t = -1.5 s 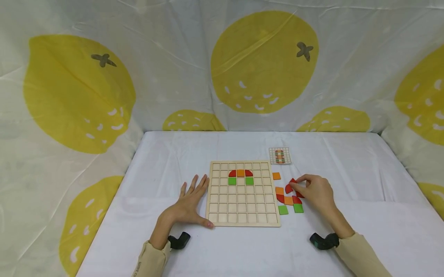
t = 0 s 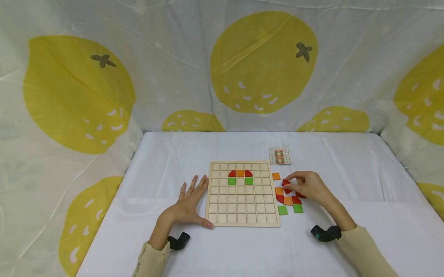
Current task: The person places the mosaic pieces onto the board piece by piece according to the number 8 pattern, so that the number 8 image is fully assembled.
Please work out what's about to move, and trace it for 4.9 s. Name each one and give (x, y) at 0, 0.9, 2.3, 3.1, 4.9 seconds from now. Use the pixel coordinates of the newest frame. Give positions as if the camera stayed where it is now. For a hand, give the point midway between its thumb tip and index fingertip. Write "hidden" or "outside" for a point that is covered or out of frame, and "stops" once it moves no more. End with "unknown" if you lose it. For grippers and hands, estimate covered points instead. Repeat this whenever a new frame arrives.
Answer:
red quarter-circle tile: (286, 183) (251, 189) stops
red quarter-circle tile: (288, 191) (288, 191) hidden (288, 189) (271, 186)
right hand: (281, 186) (245, 192) (269, 188) (284, 190) (266, 188)

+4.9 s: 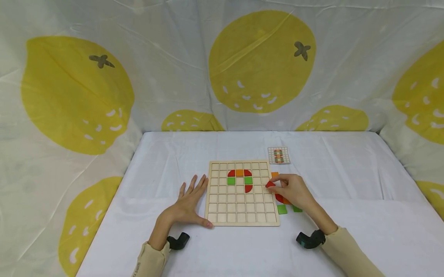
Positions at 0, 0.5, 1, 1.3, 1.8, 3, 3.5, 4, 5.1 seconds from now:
red quarter-circle tile: (271, 185) (248, 187) (235, 188) stops
right hand: (265, 187) (241, 190) (229, 191) (229, 192) (229, 196) (229, 191) (229, 190) (237, 186) (285, 201)

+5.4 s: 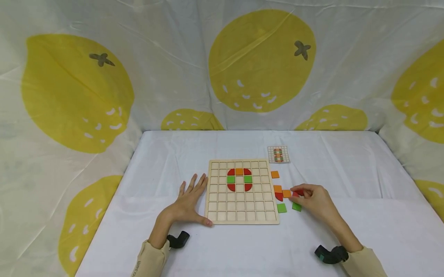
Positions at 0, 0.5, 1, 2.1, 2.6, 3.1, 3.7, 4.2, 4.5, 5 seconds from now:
orange square tile: (287, 193) (286, 193) (279, 187) (242, 188) stops
right hand: (286, 195) (285, 196) (278, 190) (239, 189) (237, 188) (238, 187) (274, 186) (277, 190) (277, 190) (280, 188)

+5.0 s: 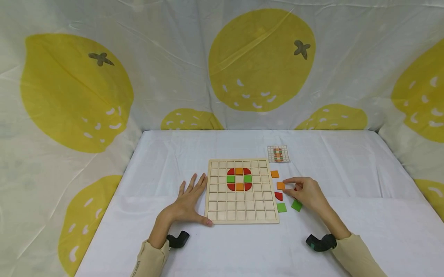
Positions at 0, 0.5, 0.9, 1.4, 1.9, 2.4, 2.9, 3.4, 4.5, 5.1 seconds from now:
orange square tile: (280, 185) (272, 185) (246, 193) (243, 196) stops
right hand: (280, 188) (270, 187) (244, 195) (240, 198) (237, 198) (238, 198) (265, 189) (275, 198) (274, 192) (273, 191)

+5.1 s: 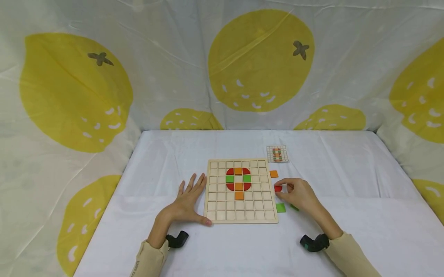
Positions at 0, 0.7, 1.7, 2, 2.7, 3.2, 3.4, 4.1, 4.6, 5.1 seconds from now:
red quarter-circle tile: (278, 189) (279, 185) (250, 195) stops
green square tile: (293, 208) (293, 208) (293, 208) (293, 208) (293, 208) (293, 208) (295, 206) (292, 203) (278, 199) (253, 206)
right hand: (272, 191) (276, 188) (245, 198) (244, 198) (245, 198) (278, 195) (289, 202) (291, 206) (276, 204) (250, 208)

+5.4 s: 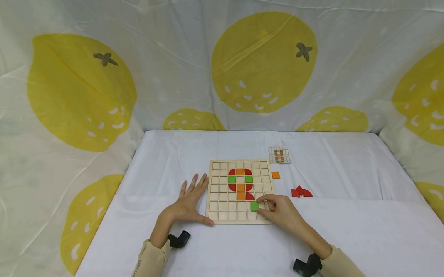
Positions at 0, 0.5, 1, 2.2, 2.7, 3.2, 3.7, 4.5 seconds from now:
red quarter-circle tile: (295, 193) (295, 193) (295, 193) (294, 194) (291, 196) (291, 197) (289, 198) (257, 216)
right hand: (251, 208) (249, 207) (247, 207) (290, 198) (290, 197) (287, 200) (284, 201) (251, 219)

